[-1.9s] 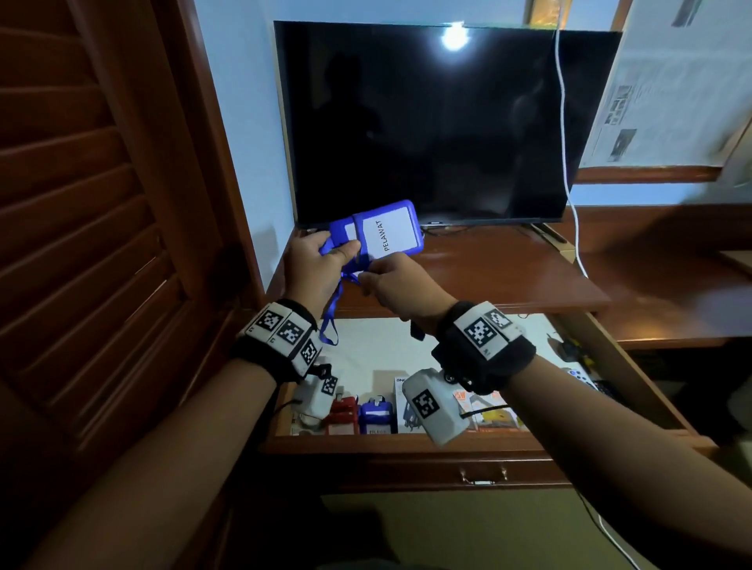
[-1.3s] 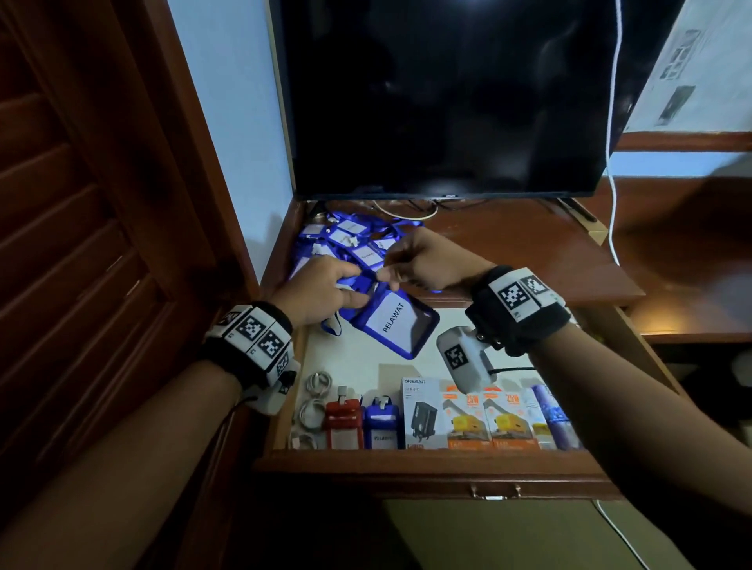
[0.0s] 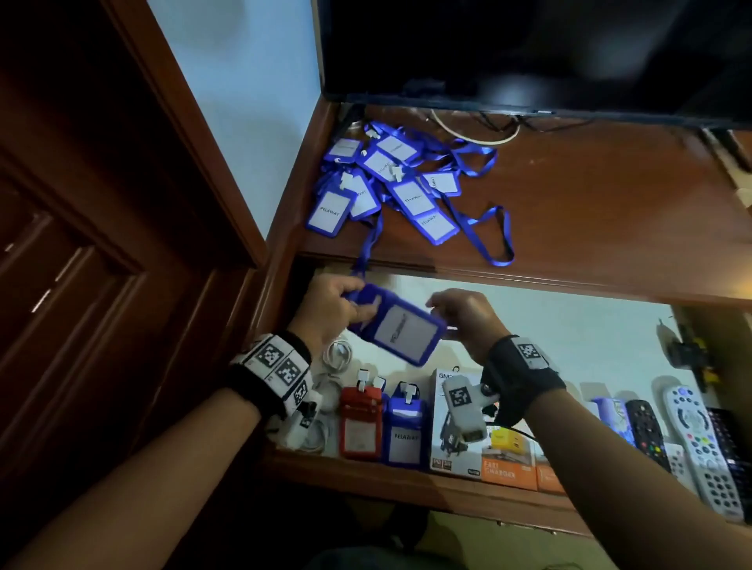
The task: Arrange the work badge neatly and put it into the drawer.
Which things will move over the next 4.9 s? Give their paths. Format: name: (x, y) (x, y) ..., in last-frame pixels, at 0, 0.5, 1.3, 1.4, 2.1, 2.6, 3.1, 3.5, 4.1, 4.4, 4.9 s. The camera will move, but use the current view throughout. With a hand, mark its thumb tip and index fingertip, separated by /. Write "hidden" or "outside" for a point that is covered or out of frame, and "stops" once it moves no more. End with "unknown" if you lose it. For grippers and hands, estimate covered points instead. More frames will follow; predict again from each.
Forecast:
blue PELAWAT badge with lanyard: (399, 327) (364, 428) (361, 434) stops
blue PELAWAT badge with lanyard: (435, 226) (435, 226) (445, 246) (442, 247) (491, 216) (684, 232) (733, 328) (652, 307) (499, 307) (515, 338) (509, 297)
left hand: (380, 306)/(371, 305) (376, 396)/(367, 395) (382, 404)/(380, 370) (383, 389)/(382, 359) (467, 243)/(434, 178) (453, 218)/(446, 224) (448, 207)/(440, 215) (496, 253)/(521, 226) (497, 298)/(511, 278) (518, 334)/(539, 287) (507, 296)/(499, 241)
right hand: (434, 303)/(428, 305) (438, 257)/(450, 241) (452, 283)/(456, 262) (461, 279)/(460, 262) (510, 212)/(528, 214) (730, 226)/(734, 237) outside/(731, 339) (683, 297)/(669, 307) (532, 337)/(502, 304) (546, 272)/(531, 258) (497, 310)/(492, 319)

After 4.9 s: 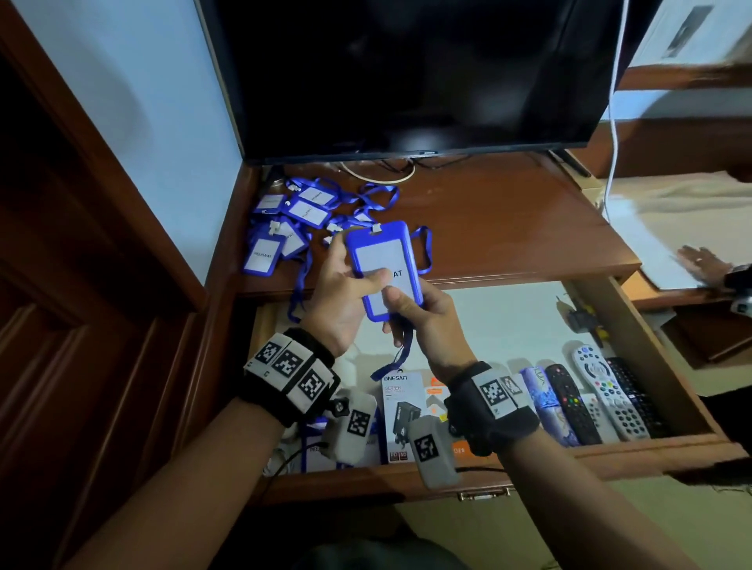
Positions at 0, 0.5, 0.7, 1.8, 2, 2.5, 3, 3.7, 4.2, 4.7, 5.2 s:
blue PELAWAT badge with lanyard: (385, 270) (395, 294) (392, 297) (383, 297) (385, 361) (398, 469) (386, 329) (415, 444) (427, 349) (412, 314) (370, 398)
left hand: (391, 274)/(379, 237) (372, 273)/(376, 238) (359, 284)/(346, 267) (361, 314)/(360, 308) (364, 347)/(352, 345) (358, 430)/(369, 428) (350, 333)/(354, 328) (378, 408)/(380, 405) (379, 336)/(397, 323) (377, 311)/(384, 302) (358, 381)/(344, 377)
right hand: (391, 289)/(387, 296) (412, 305)/(425, 325) (411, 288)/(423, 320) (365, 326)/(364, 349) (378, 314)/(382, 338) (397, 374)/(415, 386) (386, 372)/(398, 417) (401, 359)/(414, 376) (417, 335)/(419, 337) (402, 318)/(388, 318) (378, 270)/(378, 274)

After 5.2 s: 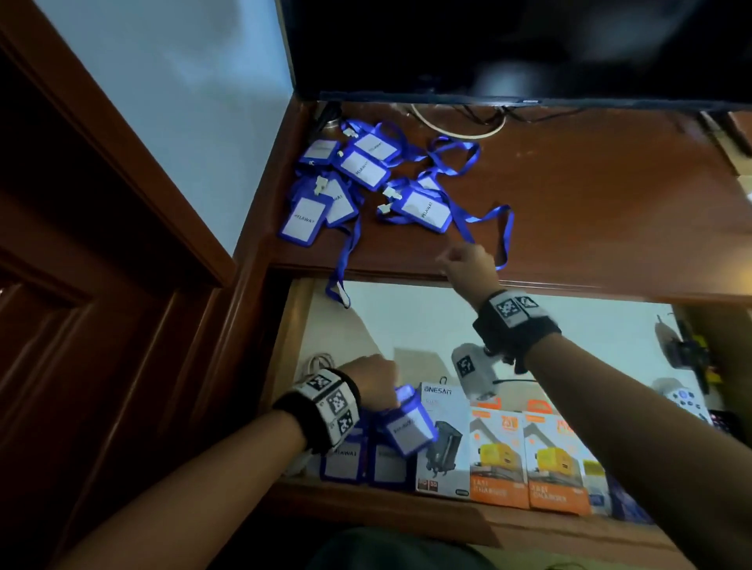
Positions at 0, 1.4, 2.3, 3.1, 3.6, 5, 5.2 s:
blue PELAWAT badge with lanyard: (407, 424) (390, 445) (392, 456) stops
blue PELAWAT badge with lanyard: (425, 209) (420, 207) (544, 309) (497, 391) (414, 406) (476, 408) (456, 372)
left hand: (395, 397)/(379, 394) (409, 407)/(412, 402) (442, 294)/(426, 297) (459, 349)/(459, 363) (426, 380)/(436, 357) (437, 416)/(437, 394) (428, 392)/(426, 381)
right hand: (440, 262)/(438, 267) (408, 221)/(423, 190) (520, 319)/(532, 279) (511, 390)/(506, 366) (418, 376)/(443, 322) (513, 407)/(541, 458) (500, 420)/(503, 456)

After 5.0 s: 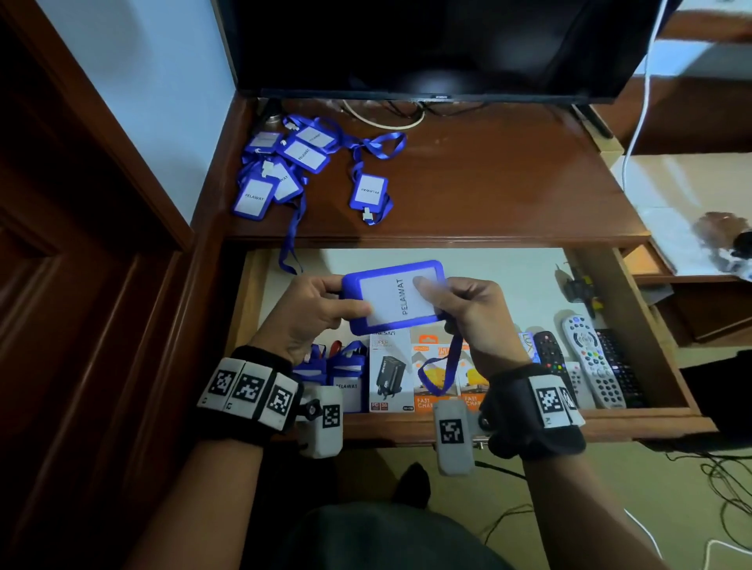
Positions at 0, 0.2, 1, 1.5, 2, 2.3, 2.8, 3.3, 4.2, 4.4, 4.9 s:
blue PELAWAT badge with lanyard: (396, 296) (379, 269) (415, 356) (424, 393) (420, 308) (404, 254) (423, 251) (441, 311) (438, 262) (406, 271) (322, 329)
left hand: (369, 309)/(369, 294) (361, 290)/(359, 284) (376, 350)/(386, 344) (384, 373)/(404, 365) (383, 316)/(394, 301) (372, 275)/(378, 264) (395, 263)/(403, 254) (410, 303)/(427, 302) (398, 263)/(405, 246) (371, 274)/(376, 259) (311, 321)/(308, 327)
right hand: (418, 283)/(442, 319) (409, 293)/(414, 319) (393, 323)/(406, 333) (420, 340)/(427, 348) (413, 332)/(426, 327) (403, 293)/(404, 305) (408, 281)/(409, 295) (434, 280)/(445, 286) (421, 287)/(427, 286) (396, 293)/(399, 294) (365, 217)/(373, 225)

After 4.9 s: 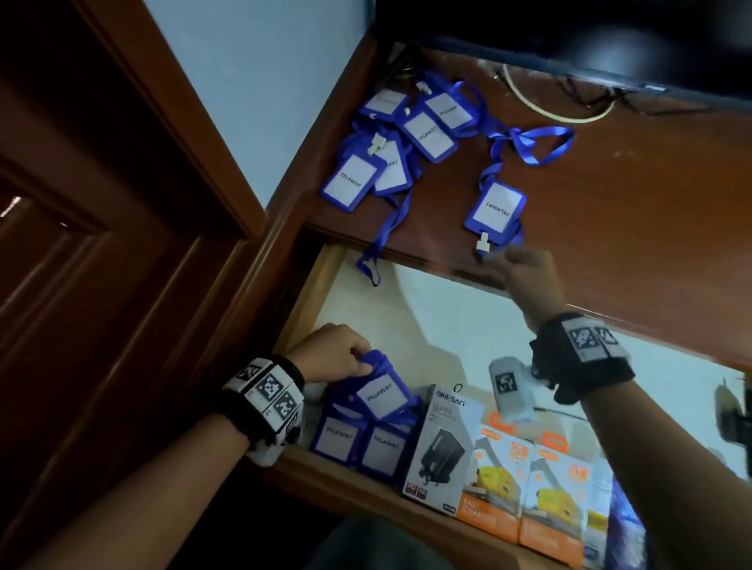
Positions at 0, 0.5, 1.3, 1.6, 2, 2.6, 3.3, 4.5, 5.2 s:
blue PELAWAT badge with lanyard: (378, 391) (345, 422) (349, 443) stops
blue PELAWAT badge with lanyard: (497, 209) (495, 214) (518, 270) (517, 313) (605, 340) (695, 380) outside (446, 449) (438, 476)
left hand: (369, 366)/(364, 370) (361, 404)/(361, 400) (401, 371)/(401, 362) (466, 331)/(471, 286) (576, 416)/(564, 303) (638, 496)/(624, 410) (452, 392)/(441, 420) (456, 453)/(463, 409) (455, 490)/(499, 463)
right hand: (482, 255)/(488, 270) (459, 246)/(488, 217) (531, 303)/(519, 274) (542, 317)/(532, 308) (656, 359)/(633, 344) (716, 425)/(712, 399) outside (500, 475)/(489, 462) (559, 487)/(562, 490)

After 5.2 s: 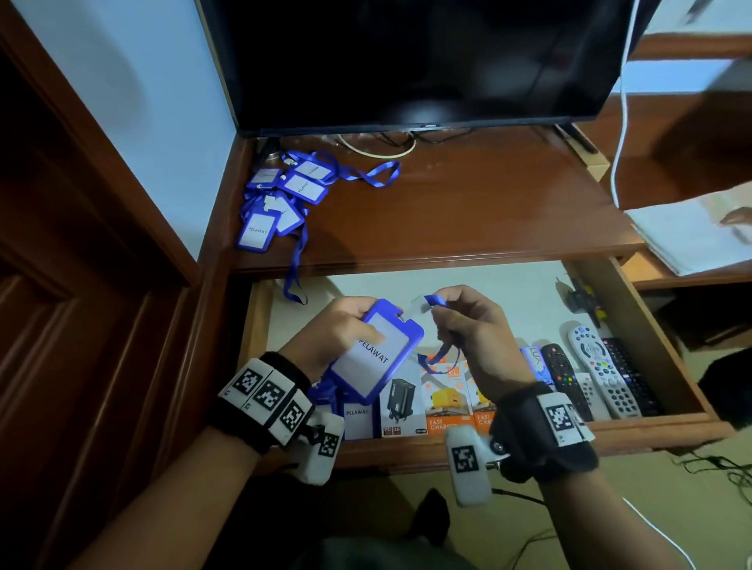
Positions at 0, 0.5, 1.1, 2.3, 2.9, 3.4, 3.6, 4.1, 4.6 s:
blue PELAWAT badge with lanyard: (376, 350) (389, 328) (390, 278) (382, 314) (371, 307) (343, 263) (355, 268) (419, 349) (409, 307)
left hand: (382, 339)/(403, 318) (392, 316)/(397, 306) (368, 277)/(365, 249) (357, 324)/(358, 327) (344, 308)/(349, 304) (324, 272)/(324, 276) (337, 275)/(334, 286) (396, 333)/(374, 339) (379, 297)/(387, 298)
right hand: (437, 314)/(435, 308) (430, 297)/(424, 310) (425, 288)/(431, 315) (414, 287)/(415, 314) (438, 296)/(451, 316) (387, 324)/(411, 352) (379, 334)/(397, 360) (426, 274)/(444, 297) (419, 327)/(421, 336)

